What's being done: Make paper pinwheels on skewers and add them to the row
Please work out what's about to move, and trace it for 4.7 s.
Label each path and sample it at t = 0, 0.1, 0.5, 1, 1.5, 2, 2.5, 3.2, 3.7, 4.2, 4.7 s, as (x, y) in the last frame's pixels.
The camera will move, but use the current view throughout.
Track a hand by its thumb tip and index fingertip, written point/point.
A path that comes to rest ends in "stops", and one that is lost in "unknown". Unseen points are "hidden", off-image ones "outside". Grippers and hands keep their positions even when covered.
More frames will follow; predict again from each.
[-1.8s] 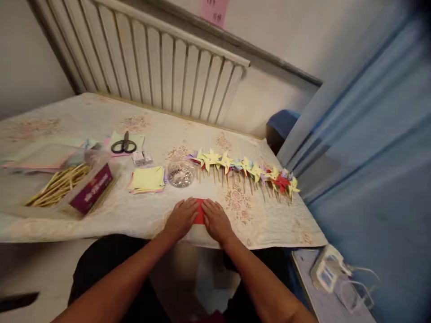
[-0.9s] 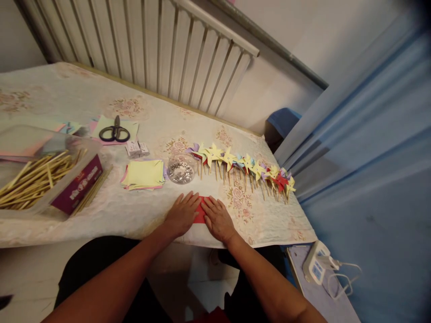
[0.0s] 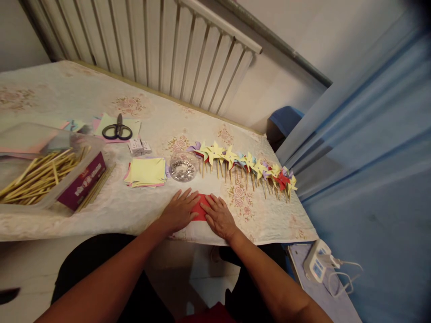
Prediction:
right hand: (206, 216)/(200, 204) (206, 216)/(200, 205) (206, 216)/(201, 202) (206, 215)/(204, 200) (204, 214)/(203, 200) (204, 224)/(206, 207) (216, 238)/(215, 221) (194, 218)/(197, 200) (202, 216)/(208, 199) (205, 217)/(210, 198) (198, 221)/(202, 202)

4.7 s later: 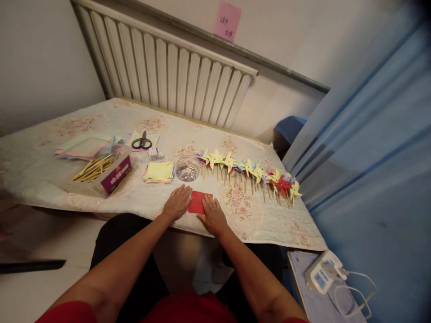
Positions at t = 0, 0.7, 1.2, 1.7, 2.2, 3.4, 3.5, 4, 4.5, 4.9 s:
red paper square with diagonal cuts: (200, 203) (200, 203) (200, 203) (200, 203) (200, 203) (200, 203) (200, 203) (202, 203) (203, 200) (214, 193)
left hand: (190, 198)/(192, 190) (201, 205)/(204, 195) (200, 205)/(203, 196) (198, 205)/(201, 196) (198, 205)/(201, 196) (196, 192)/(199, 191) (197, 191)/(199, 191) (199, 189)/(201, 191) (197, 184)/(200, 188) (194, 181)/(197, 184)

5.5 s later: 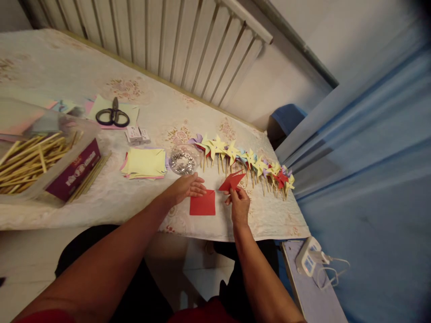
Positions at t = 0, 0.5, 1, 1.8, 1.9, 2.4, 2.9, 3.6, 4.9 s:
red paper square with diagonal cuts: (232, 183) (204, 189) (206, 186) (207, 186) (207, 186) (209, 187) (216, 186) stops
left hand: (200, 171)/(203, 182) (202, 174)/(209, 182) (203, 183)/(207, 182) (205, 182)/(209, 180) (205, 183)/(210, 180) (207, 183)/(210, 183) (206, 185)/(211, 170) (209, 192)/(212, 188) (206, 190)/(203, 192)
right hand: (231, 188)/(230, 190) (219, 198)/(212, 194) (230, 190)/(226, 188) (212, 189)/(212, 189) (210, 189)/(211, 188) (211, 187)/(211, 184) (219, 186)/(218, 182) (217, 186)/(217, 182) (212, 189)/(211, 186)

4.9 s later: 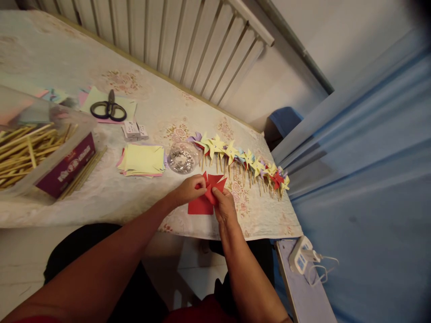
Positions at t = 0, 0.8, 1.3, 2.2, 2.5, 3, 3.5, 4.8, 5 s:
red paper square with diagonal cuts: (213, 188) (214, 186) (216, 180) (205, 181) (203, 180) (201, 180) (204, 182) (206, 185) (206, 185)
left hand: (205, 189)/(202, 191) (208, 183)/(204, 182) (211, 185)/(211, 183) (206, 184)/(204, 181) (204, 182)/(201, 181) (204, 182)/(200, 187) (206, 184)/(202, 190) (206, 187)/(203, 185) (206, 187)/(202, 186)
right hand: (212, 188)/(211, 185) (211, 187)/(212, 183) (216, 180)/(218, 176) (205, 183)/(207, 183) (210, 185)/(209, 187) (215, 192)/(217, 185) (208, 188)/(205, 191) (207, 186)/(209, 194) (207, 186)/(207, 194)

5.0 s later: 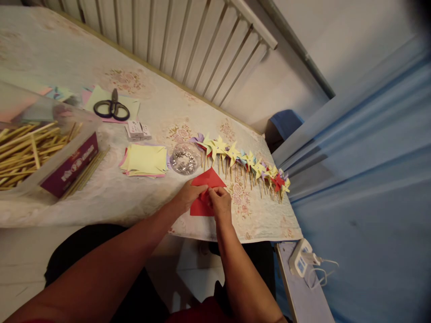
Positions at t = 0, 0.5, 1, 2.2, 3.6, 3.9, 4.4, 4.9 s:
red paper square with diagonal cuts: (209, 187) (212, 189) (212, 197) (211, 184) stops
left hand: (208, 188)/(205, 187) (209, 192)/(205, 197) (210, 201)/(215, 197) (212, 184)/(208, 186) (209, 183)/(209, 186) (211, 186)/(210, 189) stops
right hand: (209, 188)/(210, 195) (230, 182)/(229, 183) (212, 197)/(209, 194) (211, 183)/(212, 180) (210, 193)/(208, 192) (212, 188)/(210, 192) stops

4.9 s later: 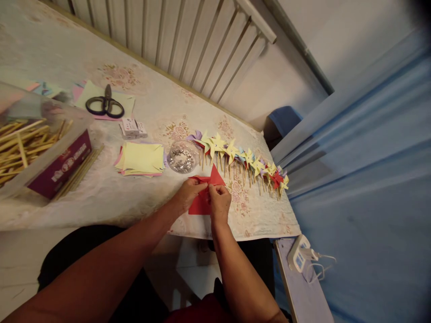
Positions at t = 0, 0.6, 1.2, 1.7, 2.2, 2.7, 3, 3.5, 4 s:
red paper square with diagonal cuts: (210, 183) (210, 184) (212, 191) (213, 196) (216, 193) (213, 186) (210, 187) (208, 186) (206, 187)
left hand: (211, 186)/(211, 185) (212, 186)/(211, 187) (212, 194)/(214, 194) unknown
right hand: (211, 184)/(211, 192) (211, 185)/(210, 192) (229, 185)/(226, 184) (211, 197)/(212, 194) (214, 192)/(213, 189) (213, 185)/(213, 182) (209, 186)/(209, 183) (209, 186)/(209, 184) (219, 203)/(218, 197)

